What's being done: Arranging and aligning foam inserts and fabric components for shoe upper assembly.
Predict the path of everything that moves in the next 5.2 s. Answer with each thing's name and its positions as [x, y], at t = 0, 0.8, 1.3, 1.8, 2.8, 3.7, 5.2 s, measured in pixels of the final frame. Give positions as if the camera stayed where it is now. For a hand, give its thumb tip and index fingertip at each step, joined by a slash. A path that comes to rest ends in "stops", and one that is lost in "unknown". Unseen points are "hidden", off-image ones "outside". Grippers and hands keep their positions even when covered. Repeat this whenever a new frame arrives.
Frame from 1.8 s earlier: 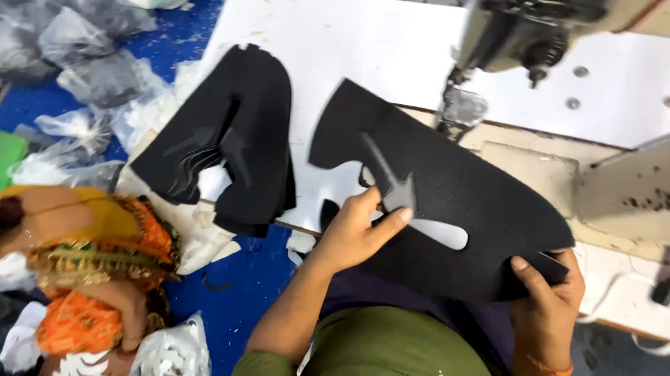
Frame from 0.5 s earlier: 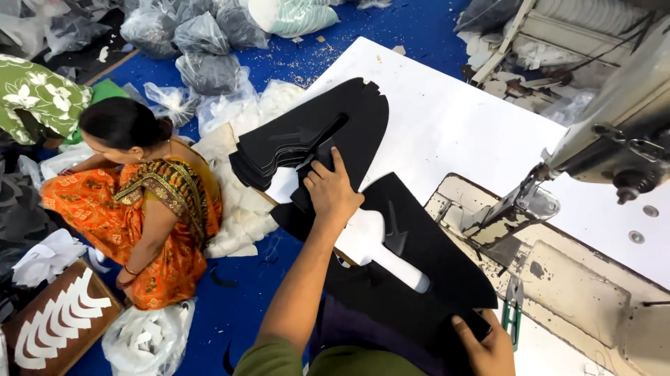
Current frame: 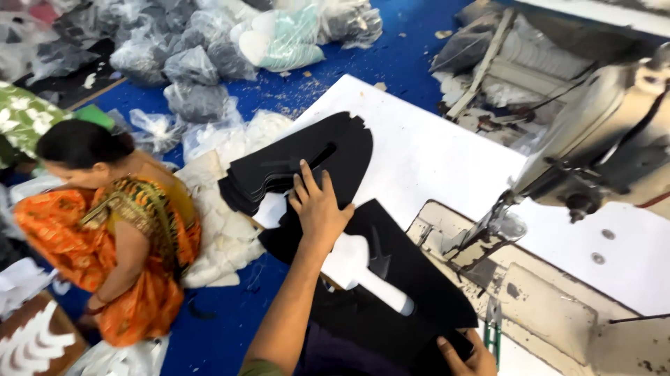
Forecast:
black mesh shoe upper with arrow patch: [393, 292] [394, 283] [396, 285] [397, 287] [395, 290] [427, 297] [483, 291]
stack of black shoe uppers: [309, 172] [308, 171] [314, 170] [320, 167] [303, 173] [324, 161] [324, 161]
left hand: [352, 206]/[323, 169] [366, 182]/[341, 133] [371, 186]/[350, 136] [365, 180]/[336, 131] [354, 208]/[343, 153] [409, 295]/[403, 281] [432, 277]/[430, 282]
right hand: [441, 339]/[452, 336] [450, 338]/[458, 323] unknown

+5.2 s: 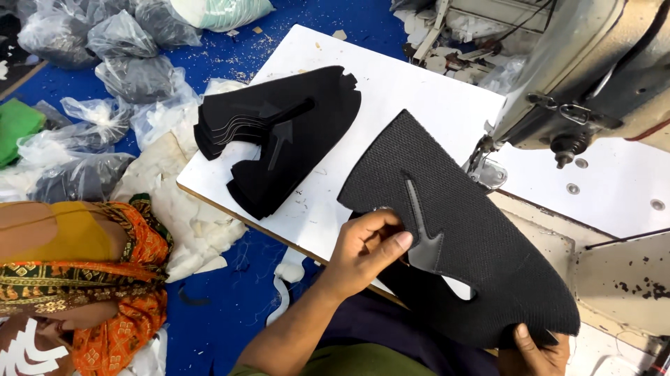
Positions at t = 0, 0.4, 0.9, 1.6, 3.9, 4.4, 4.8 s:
black mesh shoe upper with arrow patch: [461, 240] [450, 251] [448, 253] [461, 254] [437, 249] [449, 240] [451, 243]
left hand: [405, 237]/[404, 242] [405, 246]/[391, 267] [402, 251]/[387, 272] [400, 251]/[378, 274] [388, 281]/[401, 258] [412, 257]/[393, 192] [412, 256]/[397, 197]
right hand: [522, 327]/[539, 300] [522, 329]/[533, 304] [529, 331]/[538, 306] [557, 336]/[548, 300] [546, 291]/[531, 260] [519, 265]/[498, 231] [515, 267]/[490, 240]

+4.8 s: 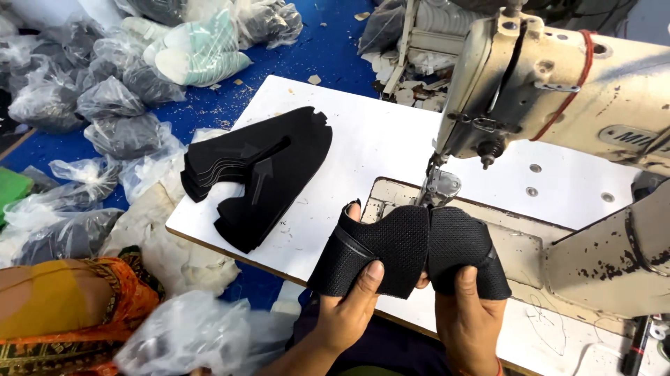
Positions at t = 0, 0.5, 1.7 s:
black mesh shoe upper with arrow patch: [410, 251] [416, 254] [293, 181]
left hand: [377, 266]/[359, 214] [379, 263]/[367, 215] [206, 219]/[197, 178]
right hand: [467, 266]/[445, 244] [470, 267]/[446, 242] [367, 268]/[366, 251]

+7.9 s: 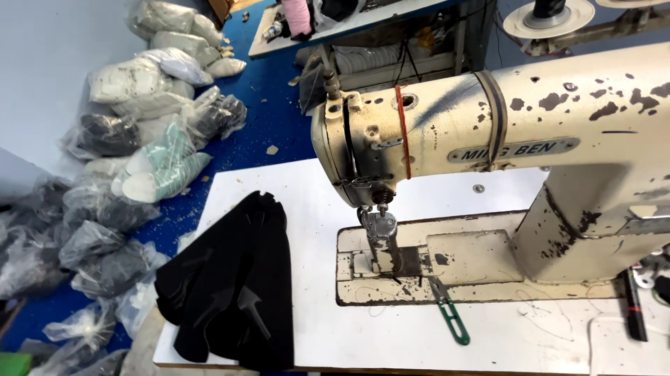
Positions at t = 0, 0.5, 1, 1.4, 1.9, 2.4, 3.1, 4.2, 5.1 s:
bunch of dark pronged overlay pieces: hidden hidden hidden outside outside [454, 292] [442, 277] [429, 287] [429, 287]

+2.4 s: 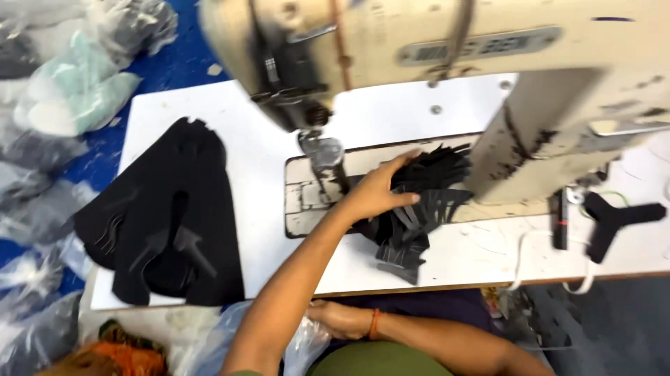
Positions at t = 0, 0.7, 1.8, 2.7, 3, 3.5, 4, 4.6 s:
black mesh shoe upper with arrow patch: [180, 221] [180, 221] [180, 221] [180, 221] [180, 221] [180, 254] [230, 298] [333, 219]
clear plastic bag: [267, 339] [239, 336] hidden [280, 357] stops
bunch of dark pronged overlay pieces: [417, 209] [410, 194] [398, 174] stops
single grey pronged overlay piece: hidden hidden hidden hidden hidden [435, 176] [411, 283] [391, 259]
left hand: [417, 202]/[414, 154] [409, 178]/[412, 176] [294, 364]/[290, 357] [291, 374]/outside [185, 261]/[177, 258] [175, 259]/[121, 257] [230, 304]/[215, 276] [300, 258]/[287, 232]
right hand: [303, 313]/[293, 313] [299, 321]/[301, 329] [310, 349]/[306, 348] [472, 184]/[475, 168] [468, 186]/[475, 170] [445, 157]/[449, 152] [413, 250]/[424, 248] [404, 237]/[418, 202]

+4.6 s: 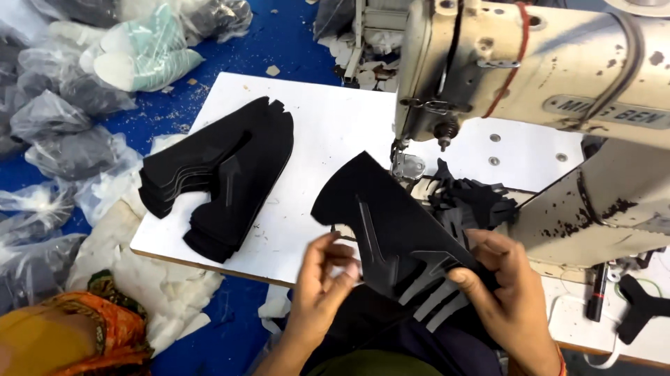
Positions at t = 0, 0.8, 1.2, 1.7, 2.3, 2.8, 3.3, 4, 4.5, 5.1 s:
black mesh shoe upper with arrow patch: [393, 235] [363, 261] [376, 257] [365, 259] [381, 251] [379, 249] [386, 247] [389, 256] stops
single grey pronged overlay piece: [434, 287] [406, 291] [414, 294] [399, 290] [406, 280] [405, 282] [410, 289] [402, 278] [404, 286] [402, 286]
left hand: [352, 262]/[341, 235] [393, 292]/[395, 279] [392, 299]/[391, 271] [374, 279]/[373, 258] [363, 280]/[369, 265] [400, 306]/[396, 284] [401, 317]/[400, 287] [404, 306]/[401, 282] [403, 317]/[402, 288] [404, 312]/[403, 282]
right hand: [453, 270]/[473, 242] [418, 286]/[438, 269] [447, 304]/[450, 279] [443, 298]/[446, 277] [447, 286]/[455, 267] [449, 290]/[453, 275] [449, 288]/[468, 278] [442, 294]/[446, 288] [449, 294]/[448, 278] [444, 299]/[448, 281]

